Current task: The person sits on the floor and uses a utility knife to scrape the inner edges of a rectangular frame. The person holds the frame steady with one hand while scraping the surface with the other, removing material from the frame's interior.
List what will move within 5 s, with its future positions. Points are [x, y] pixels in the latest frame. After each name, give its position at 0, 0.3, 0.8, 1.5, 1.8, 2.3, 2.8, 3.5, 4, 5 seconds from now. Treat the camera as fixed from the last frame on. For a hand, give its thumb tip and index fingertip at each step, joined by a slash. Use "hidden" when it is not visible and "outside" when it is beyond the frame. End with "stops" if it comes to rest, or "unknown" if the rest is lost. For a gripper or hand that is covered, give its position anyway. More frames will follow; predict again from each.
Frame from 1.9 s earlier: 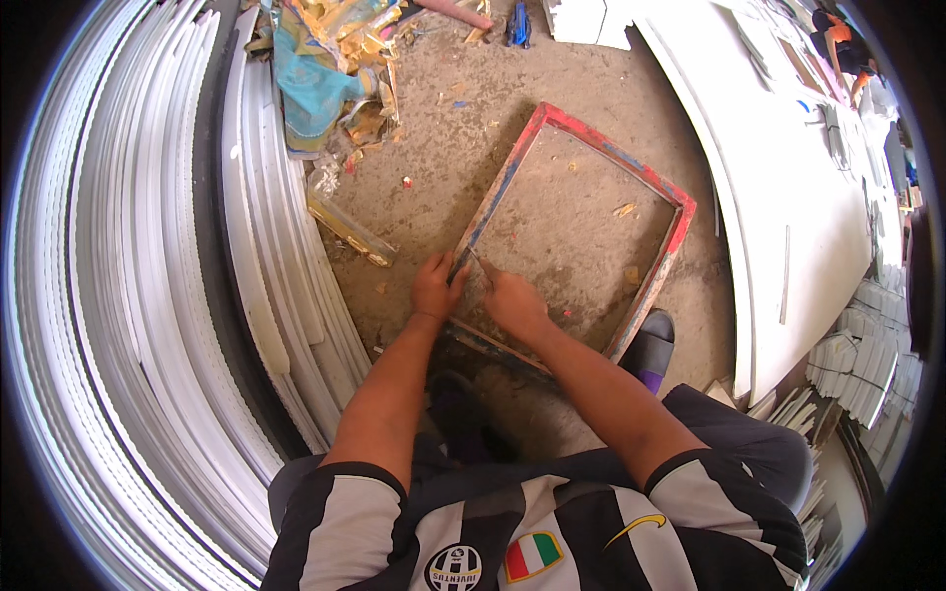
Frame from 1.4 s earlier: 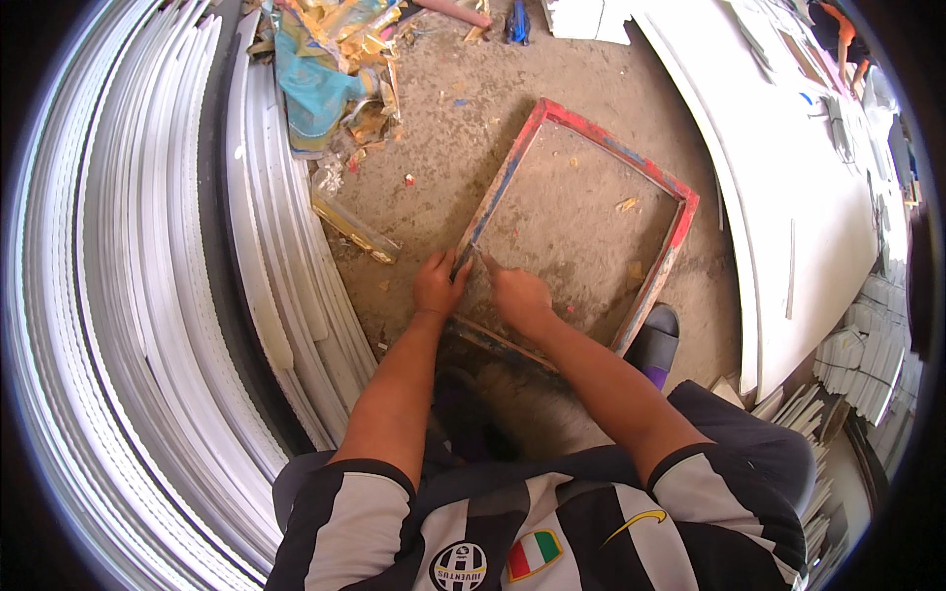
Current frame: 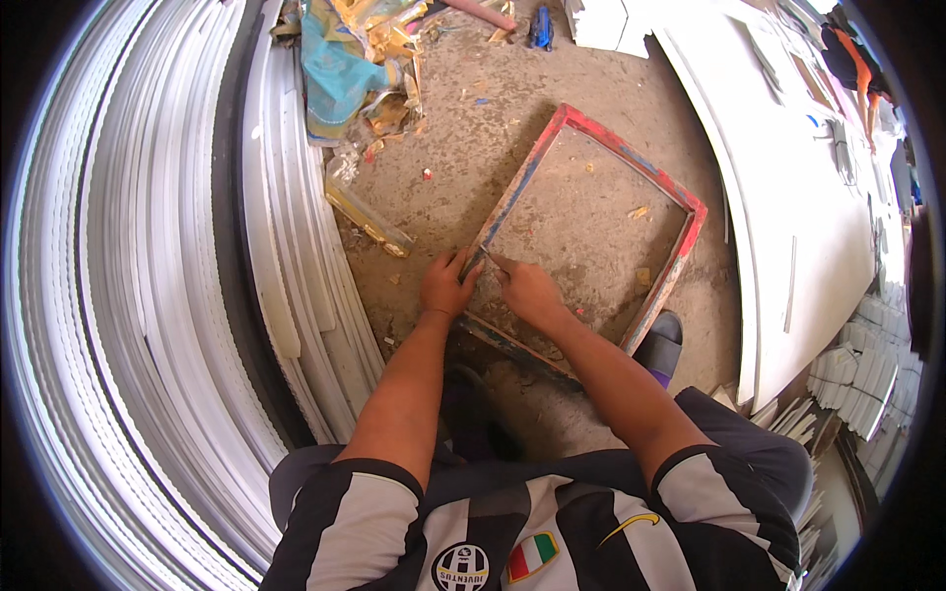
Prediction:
utility knife with red and black handle: [500, 264] [492, 261] [492, 264] [485, 264] [485, 269] [484, 277] [490, 267] [495, 281] stops
right hand: [501, 275]/[496, 259] [499, 273]/[491, 258] [497, 279]/[494, 262] [488, 273]/[486, 266] [475, 278]/[478, 279] [480, 274]/[478, 261] [487, 279]/[484, 256] [496, 292]/[490, 273] [499, 299]/[492, 274] [492, 299]/[489, 278]

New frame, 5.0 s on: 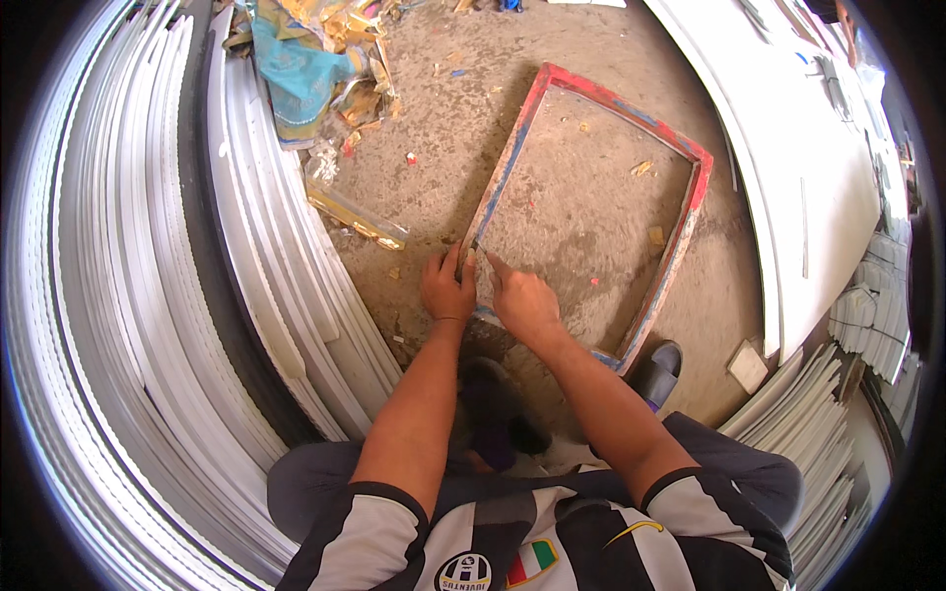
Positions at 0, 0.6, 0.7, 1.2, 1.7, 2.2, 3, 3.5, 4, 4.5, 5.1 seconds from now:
utility knife with red and black handle: [495, 263] [495, 258] [494, 257] [490, 260] [509, 280] [518, 259] [506, 258] stops
right hand: [500, 280]/[494, 258] [497, 278]/[498, 255] [495, 278]/[497, 256] [489, 281]/[491, 261] [504, 255]/[490, 248] [518, 267]/[509, 241] [507, 270]/[501, 245] stops

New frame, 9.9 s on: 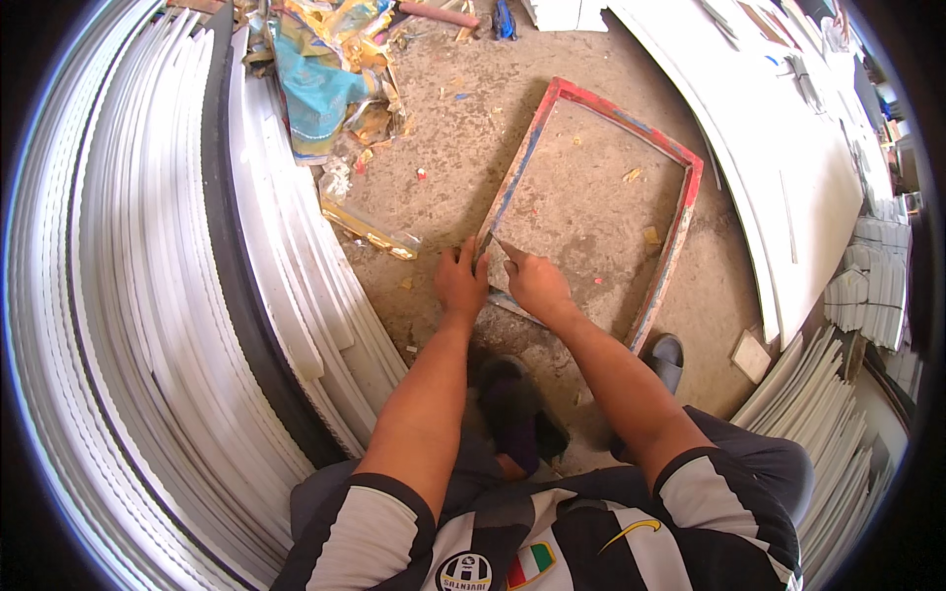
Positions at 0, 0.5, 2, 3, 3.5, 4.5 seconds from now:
utility knife with red and black handle: [511, 254] [512, 255] hidden [516, 272] [512, 266] [507, 267]

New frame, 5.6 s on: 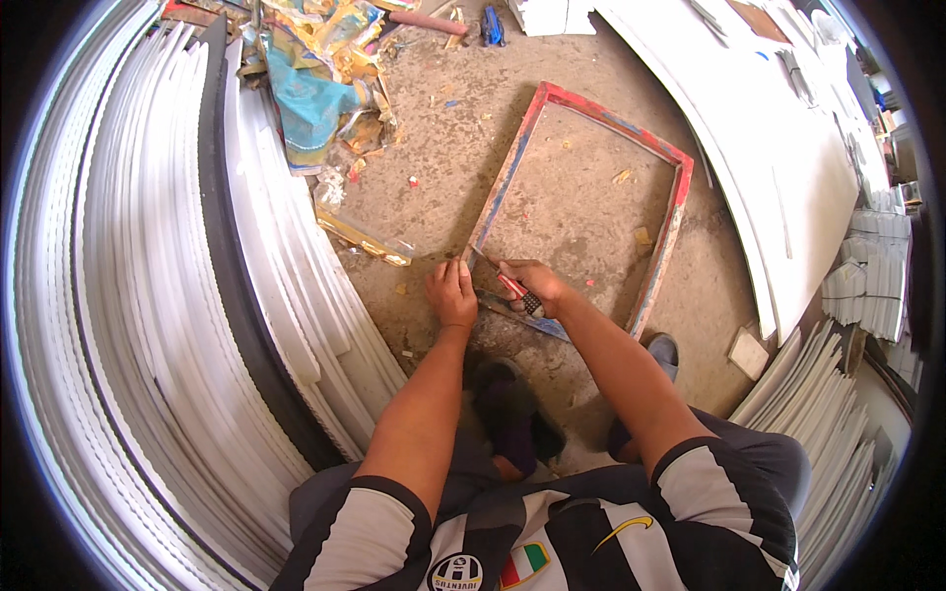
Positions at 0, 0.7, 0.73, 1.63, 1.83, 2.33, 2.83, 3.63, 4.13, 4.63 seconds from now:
utility knife with red and black handle: [508, 282] [500, 273] [501, 273] [500, 268] [492, 262] [490, 269] [497, 279] [510, 289] [495, 283] [489, 280]
right hand: [501, 265]/[490, 265] [501, 282]/[490, 259] [501, 283]/[490, 260] [502, 276]/[492, 261] [500, 274]/[493, 265] [500, 284]/[493, 270] [500, 288]/[490, 269] [500, 268]/[487, 266] [497, 293]/[490, 275] [489, 291]/[484, 275]

